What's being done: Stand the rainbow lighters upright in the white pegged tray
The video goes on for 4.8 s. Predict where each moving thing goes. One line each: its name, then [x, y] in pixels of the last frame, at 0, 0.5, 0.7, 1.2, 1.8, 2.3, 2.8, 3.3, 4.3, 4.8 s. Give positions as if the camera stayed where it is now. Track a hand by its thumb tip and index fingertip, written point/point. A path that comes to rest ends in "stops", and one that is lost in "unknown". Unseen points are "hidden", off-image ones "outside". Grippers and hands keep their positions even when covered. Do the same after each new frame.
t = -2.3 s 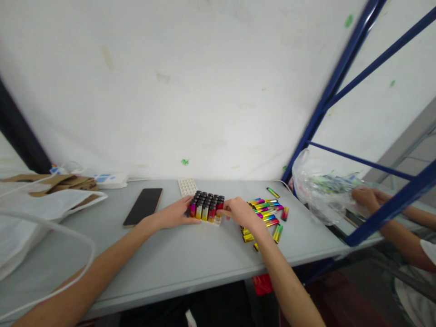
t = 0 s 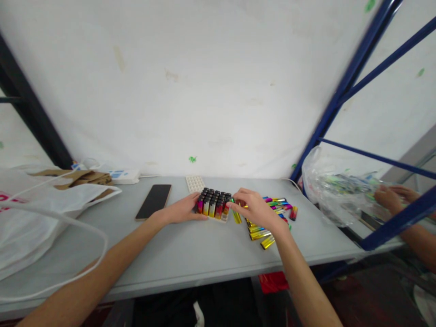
white pegged tray: [213, 213] [213, 213] [213, 213] [213, 213] [213, 213] [213, 213] [213, 213] [213, 213] [215, 212] [229, 188]
green and gold lighter: [236, 212] [226, 212] [226, 210] [226, 210] [226, 210] [226, 210] [226, 210] hidden hidden hidden
silver and gold lighter: [268, 243] [268, 243] [268, 243] [273, 241] [268, 204] [238, 196] [239, 196] [226, 214] [228, 211] [241, 185]
left hand: [207, 220]/[211, 199] [208, 219]/[210, 198] [208, 219]/[210, 198] [208, 218]/[210, 198] [207, 219]/[210, 200] [207, 219]/[211, 199] [207, 219]/[211, 198] [207, 220]/[211, 199] [210, 218]/[210, 197] [226, 193]/[222, 184]
right hand: [227, 203]/[235, 210] [223, 212]/[230, 219] [222, 213]/[235, 220] [273, 234]/[269, 232] [255, 203]/[253, 203] [237, 183]/[237, 202] [240, 182]/[238, 202] [224, 206]/[229, 208] [249, 194]/[255, 204] [261, 187]/[262, 196]

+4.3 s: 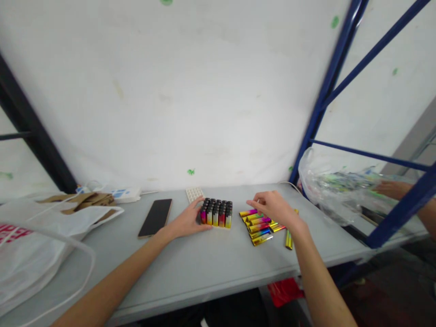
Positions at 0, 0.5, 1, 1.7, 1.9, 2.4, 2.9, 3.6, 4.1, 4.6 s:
white pegged tray: [216, 223] [229, 197] stops
white pegged tray: [195, 194] [195, 194] [197, 197] [218, 217] [218, 219] [221, 220] [228, 224] stops
silver and gold lighter: [228, 220] [240, 193] [239, 190] [239, 190] hidden hidden hidden hidden hidden hidden
green and gold lighter: hidden hidden hidden [247, 201] [244, 197] [230, 196] [235, 201] [216, 212] stops
left hand: [212, 228]/[211, 208] [227, 202]/[222, 193] [203, 212]/[199, 202] [210, 229]/[210, 207] [208, 226]/[205, 214] [217, 231]/[214, 212] [222, 238]/[219, 215] stops
right hand: [247, 201]/[254, 210] [257, 193]/[260, 202] [257, 217]/[250, 210] [245, 201]/[244, 201] [238, 193]/[244, 199] [230, 194]/[235, 205] [232, 197]/[236, 208] [221, 210]/[228, 216] [219, 214]/[224, 215] [222, 218]/[224, 216]

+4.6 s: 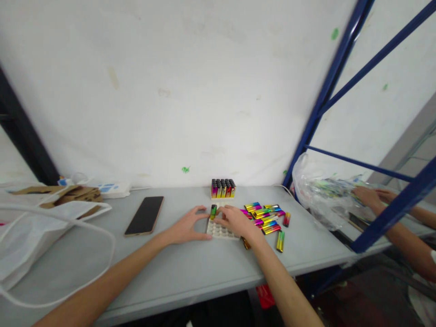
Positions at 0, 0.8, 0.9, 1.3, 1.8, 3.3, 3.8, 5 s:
red and gold lighter: hidden [239, 205] [239, 202] [233, 204] [236, 203] [213, 219] stops
magenta and gold lighter: hidden [237, 211] [237, 211] hidden hidden hidden [237, 210] [245, 195]
right hand: [215, 219]/[217, 217] [240, 207]/[240, 206] [236, 205]/[237, 204] [232, 192]/[227, 198] [226, 196]/[232, 209] [211, 216]/[215, 222] [233, 208]/[231, 211] [248, 185]/[246, 189]

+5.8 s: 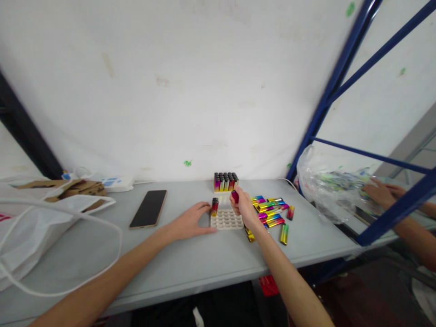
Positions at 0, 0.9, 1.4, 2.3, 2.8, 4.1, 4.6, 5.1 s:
magenta and gold lighter: [236, 197] [215, 213] stops
blue and gold lighter: hidden hidden hidden [257, 185] [235, 194] [234, 198] [231, 194] [215, 216]
right hand: [233, 184]/[235, 203] [214, 210]/[219, 213] [224, 203]/[227, 207] [256, 182]/[254, 189] [233, 189]/[240, 194] [225, 194]/[234, 205] [224, 194]/[225, 200] [213, 216]/[218, 221]

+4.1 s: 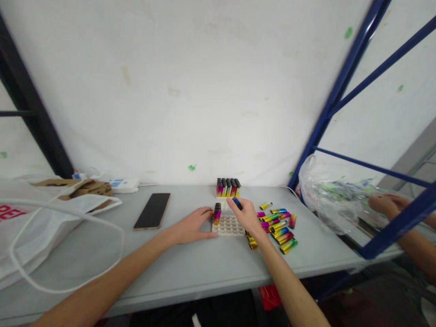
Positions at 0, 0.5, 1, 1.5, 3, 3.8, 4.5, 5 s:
blue and gold lighter: [238, 203] [235, 199] [218, 220] [217, 222] [216, 220] [216, 220] [216, 220] hidden
magenta and gold lighter: hidden hidden hidden [257, 215] [237, 193] [233, 203] [218, 225] [216, 223]
right hand: [228, 199]/[237, 210] [227, 198]/[228, 205] [216, 221]/[221, 226] [213, 222]/[217, 223] [231, 192]/[230, 200] [224, 202]/[229, 210] [215, 227]/[222, 232] [223, 225]/[230, 228]

